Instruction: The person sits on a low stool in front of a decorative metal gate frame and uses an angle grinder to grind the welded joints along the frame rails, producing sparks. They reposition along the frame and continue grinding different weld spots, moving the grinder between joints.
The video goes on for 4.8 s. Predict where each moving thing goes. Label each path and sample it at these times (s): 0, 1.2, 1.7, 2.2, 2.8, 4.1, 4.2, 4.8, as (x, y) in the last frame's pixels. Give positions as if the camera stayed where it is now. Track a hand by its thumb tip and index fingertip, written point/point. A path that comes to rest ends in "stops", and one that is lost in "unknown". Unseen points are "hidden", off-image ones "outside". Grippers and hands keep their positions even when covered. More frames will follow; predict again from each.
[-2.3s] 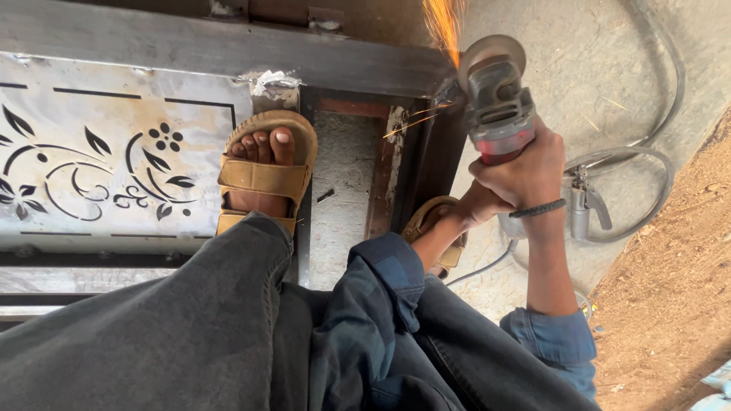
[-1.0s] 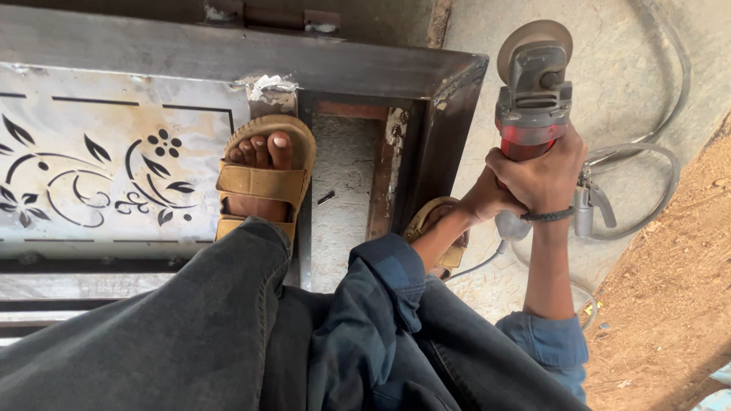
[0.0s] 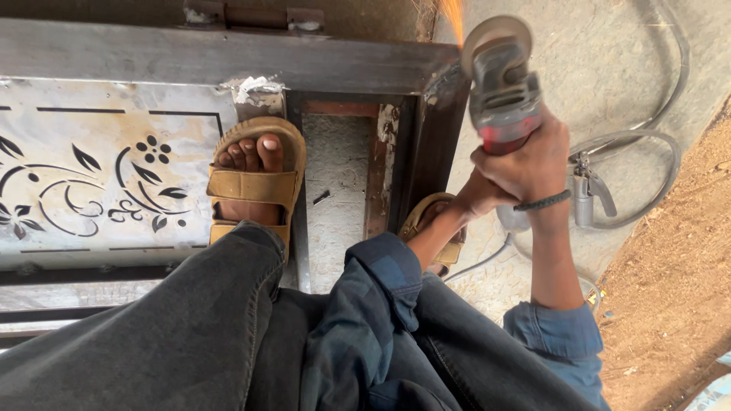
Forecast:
red and grey angle grinder: (506, 112) (483, 120) (488, 119) (498, 110) (498, 111) (487, 123) (501, 111) (503, 112)
right hand: (478, 146)/(500, 110) (468, 155)/(496, 119) stops

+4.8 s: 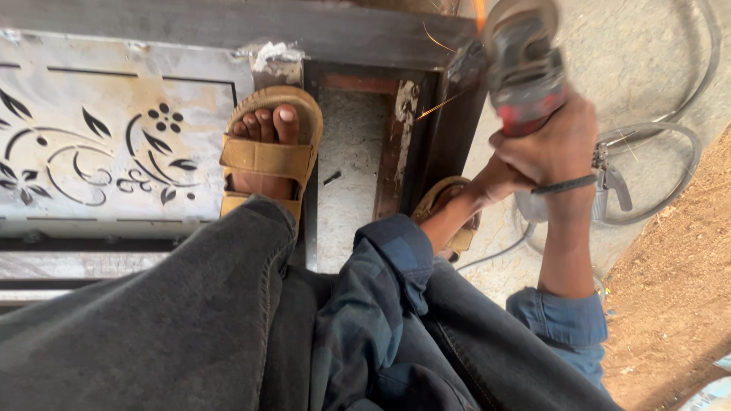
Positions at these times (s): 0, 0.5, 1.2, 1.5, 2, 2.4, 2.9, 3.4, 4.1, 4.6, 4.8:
red and grey angle grinder: (528, 94) (507, 107) (508, 104) (506, 107) (502, 105) (506, 106) (498, 110) (512, 100) (495, 114) (510, 100) (514, 97)
left hand: (544, 190)/(549, 146) (544, 190)/(547, 143) (541, 192)/(547, 157) (543, 191)/(549, 162) (541, 189)/(547, 158) (540, 192)/(546, 158) (539, 191)/(546, 160) (539, 191)/(546, 161) (540, 194)/(548, 165) (544, 195)/(555, 160) (543, 195)/(551, 154)
right hand: (493, 136)/(522, 100) (491, 139)/(521, 104) (489, 141)/(515, 103) (488, 144)/(514, 106) (487, 142)/(515, 103) (486, 145)/(516, 107) (485, 147)/(518, 109) (483, 147)/(517, 108) (485, 151)/(517, 113) (485, 149)/(513, 107) (486, 144)/(514, 107)

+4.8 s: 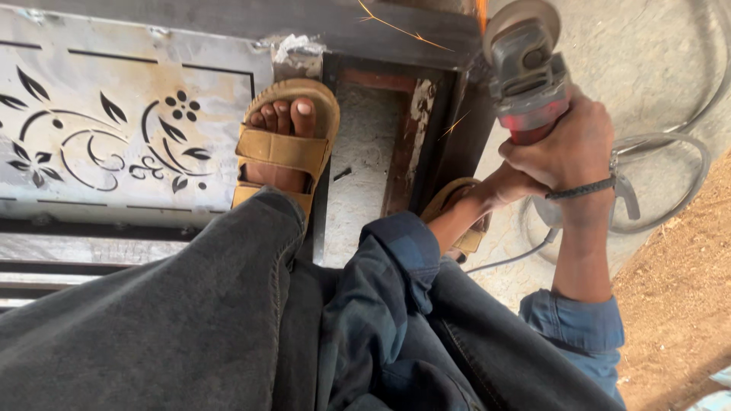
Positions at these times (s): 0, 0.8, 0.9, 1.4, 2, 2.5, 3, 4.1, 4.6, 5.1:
red and grey angle grinder: (531, 100) (511, 117) (524, 110) (513, 116) (512, 116) (520, 112) (552, 104) (555, 91) (543, 102) (534, 108)
right hand: (503, 145)/(533, 110) (502, 155)/(533, 117) (502, 154)/(537, 117) (503, 155)/(536, 119) (501, 157)/(529, 118) (501, 154)/(532, 118) (521, 145)/(547, 115) (518, 124)/(547, 91) (513, 130)/(547, 94) (511, 134)/(543, 98)

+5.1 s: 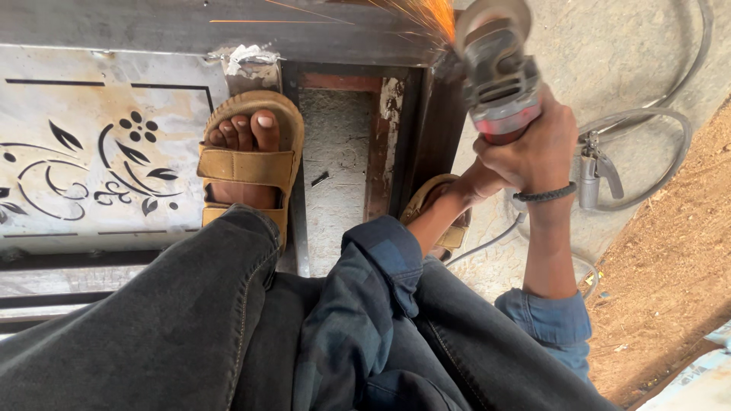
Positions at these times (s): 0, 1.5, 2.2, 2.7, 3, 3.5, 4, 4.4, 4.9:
red and grey angle grinder: (504, 102) (517, 85) (516, 84) (492, 101) (495, 97) (501, 91) (489, 103) (511, 82) (524, 90)
right hand: (482, 131)/(512, 91) (481, 122)/(514, 80) (479, 124)/(511, 83) (472, 136)/(500, 92) (472, 136)/(498, 90) (476, 128)/(504, 87) (471, 141)/(508, 96) (482, 124)/(518, 84) (491, 126)/(528, 99)

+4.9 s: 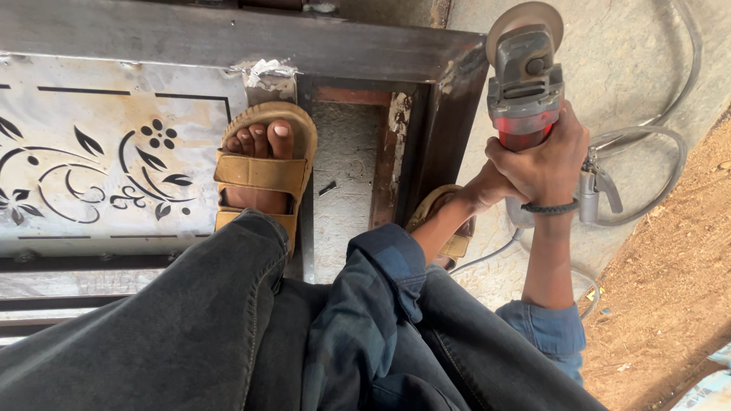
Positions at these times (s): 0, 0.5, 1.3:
red and grey angle grinder: (525, 105) (507, 113) (486, 123)
right hand: (495, 138)/(530, 113) (486, 159)/(526, 125) (489, 168)/(516, 127)

